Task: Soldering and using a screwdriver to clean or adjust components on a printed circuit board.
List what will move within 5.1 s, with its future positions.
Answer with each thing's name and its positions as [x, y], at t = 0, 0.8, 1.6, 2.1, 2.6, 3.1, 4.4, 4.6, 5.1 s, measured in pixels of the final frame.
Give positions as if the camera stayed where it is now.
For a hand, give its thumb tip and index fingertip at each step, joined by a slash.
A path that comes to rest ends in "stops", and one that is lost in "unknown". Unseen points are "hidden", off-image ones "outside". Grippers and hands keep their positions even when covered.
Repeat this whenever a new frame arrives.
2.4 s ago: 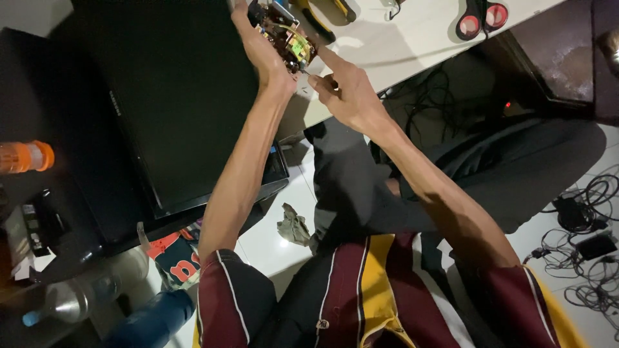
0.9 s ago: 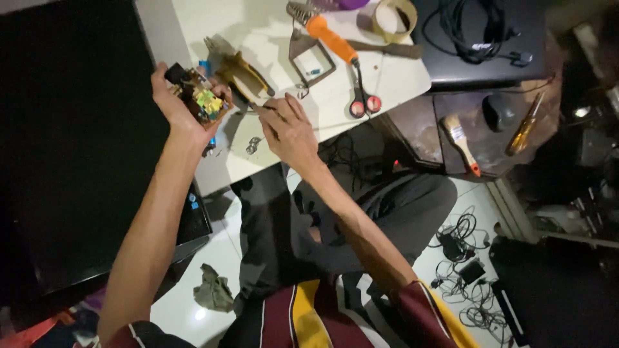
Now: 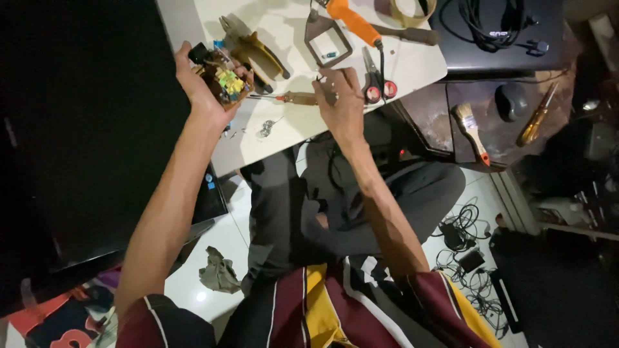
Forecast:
small circuit board with yellow transformer: [221, 75] [225, 69] [230, 70] [229, 68] [230, 72] [231, 74] [234, 85] [228, 79] [228, 75]
thin screwdriver with translucent amber handle: [288, 98] [288, 98] [288, 96] [304, 82] [269, 104] [265, 107] [276, 118] [260, 113] [257, 109]
left hand: [184, 43]/[217, 56] [190, 58]/[237, 56] [188, 54]/[232, 52] [182, 51]/[226, 49] [191, 52]/[240, 60] [187, 54]/[214, 42] [201, 51]/[237, 66] [196, 51]/[231, 65] [188, 55]/[233, 62]
right hand: [317, 87]/[320, 72] [317, 83]/[313, 74] [297, 97]/[296, 83] [300, 90]/[293, 75] [272, 108]/[259, 99] [269, 115]/[261, 104] [269, 124]/[259, 114] [274, 122]/[257, 107] [272, 130]/[256, 108]

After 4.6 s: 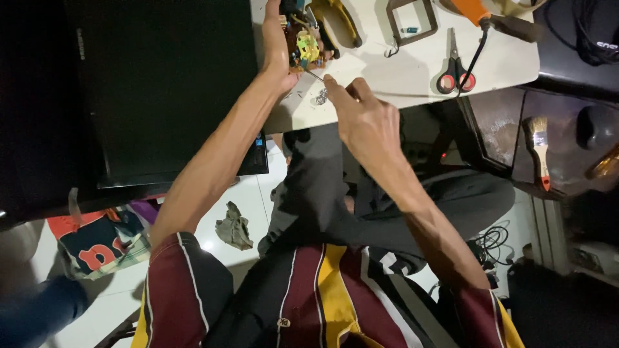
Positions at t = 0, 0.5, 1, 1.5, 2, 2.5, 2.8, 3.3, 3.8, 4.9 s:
small circuit board with yellow transformer: [303, 39] [301, 34] [298, 36] [299, 37] [300, 39] [306, 44] [308, 41] [307, 43] [308, 42] [313, 49]
thin screwdriver with translucent amber handle: [325, 82] [325, 78] [319, 76] [331, 93] [336, 95] [323, 84] [341, 95] [339, 98] [345, 97] [347, 94]
left hand: outside/[309, 24] [269, 1]/[309, 21] [256, 7]/[288, 16] [262, 8]/outside [269, 1]/[307, 18] [277, 9]/outside outside/[319, 21] [289, 0]/[324, 24] outside/[322, 27] [293, 3]/[325, 31]
right hand: [340, 96]/[328, 75] [338, 103]/[329, 76] [330, 109]/[321, 74] [328, 98]/[319, 78] [329, 99]/[320, 80] [338, 110]/[326, 84] [340, 99]/[333, 82] [339, 103]/[336, 83] [345, 103]/[338, 86] [343, 100]/[333, 91]

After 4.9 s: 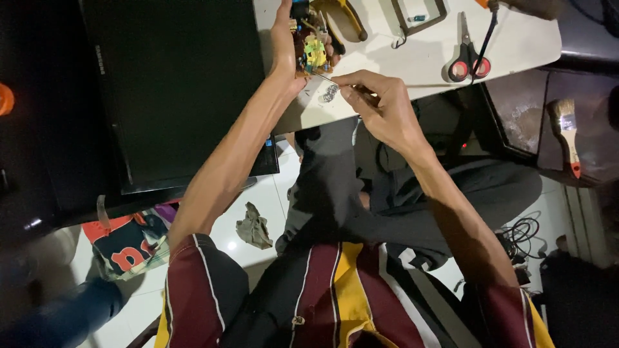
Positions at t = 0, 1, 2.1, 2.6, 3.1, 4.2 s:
thin screwdriver with translucent amber handle: [348, 87] [348, 94] stops
right hand: [345, 93]/[334, 85] [345, 94]/[332, 89] [346, 100]/[336, 90] [345, 100]/[335, 88] [337, 103]/[330, 90] [344, 101]/[335, 86]

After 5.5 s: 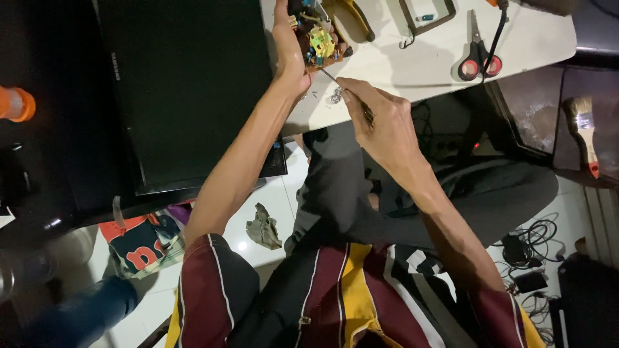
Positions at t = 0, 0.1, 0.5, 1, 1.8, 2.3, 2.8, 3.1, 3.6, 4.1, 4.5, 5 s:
small circuit board with yellow transformer: [316, 36] [316, 36] [303, 34] [305, 36] [303, 36] [305, 35] [305, 39] [308, 40] [308, 36] stops
thin screwdriver with translucent amber handle: [348, 92] [348, 92] [341, 92] [338, 97] [336, 95] [333, 87] [336, 101] [334, 100] [334, 96] [336, 92] [331, 98] [337, 101]
left hand: [286, 1]/[316, 15] [286, 2]/[315, 13] [268, 17]/outside [260, 19]/outside [255, 19]/outside [259, 20]/outside [255, 24]/[310, 29] [258, 32]/[309, 22] [261, 27]/[308, 29] [261, 17]/[296, 8] [256, 21]/[305, 26] [255, 5]/[305, 18]
right hand: [347, 97]/[342, 81] [346, 97]/[341, 80] [336, 98]/[331, 79] [340, 97]/[323, 94] [336, 99]/[319, 95] [334, 108]/[333, 81] [334, 101]/[333, 65] [331, 101]/[333, 68] [331, 97]/[333, 65] [337, 95]/[326, 66] [329, 97]/[319, 82] [331, 102]/[321, 91]

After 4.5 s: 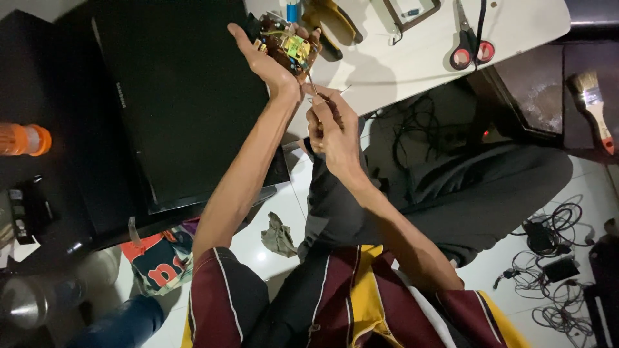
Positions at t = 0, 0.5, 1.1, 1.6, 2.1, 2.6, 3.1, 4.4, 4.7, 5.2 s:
small circuit board with yellow transformer: [286, 43] [286, 43] [303, 48] [313, 59] stops
thin screwdriver with translucent amber handle: [318, 102] [323, 104] [344, 100] [344, 102] [346, 98] [345, 104] stops
left hand: [238, 35]/[286, 34] [234, 21]/[284, 26] [272, 7]/[320, 20] [288, 15]/[327, 33] [292, 15]/[324, 37] [305, 16]/[334, 51] stops
right hand: [316, 101]/[305, 87] [318, 106]/[306, 96] [333, 102]/[330, 90] [339, 104]/[332, 96] [335, 105]/[331, 103] [332, 106]/[334, 114] [335, 106]/[335, 106] [336, 107]/[332, 100] [334, 105]/[341, 101] [330, 107]/[339, 115]

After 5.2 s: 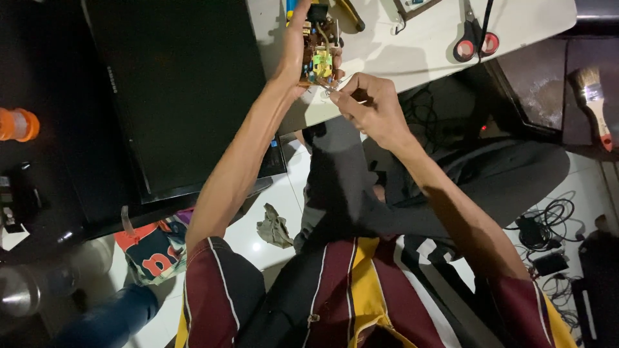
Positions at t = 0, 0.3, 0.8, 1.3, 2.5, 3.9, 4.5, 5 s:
left hand: [308, 3]/[340, 35] outside/[339, 35] [302, 2]/[330, 29] outside/[330, 24] [299, 1]/[331, 30] outside/[331, 28] outside/[333, 30] [306, 2]/[335, 32]
right hand: [334, 98]/[343, 106] [336, 98]/[345, 103] [337, 91]/[349, 103] [339, 92]/[341, 92] [339, 91]/[343, 94] [338, 100]/[326, 108] [344, 94]/[350, 95] [345, 91]/[344, 104]

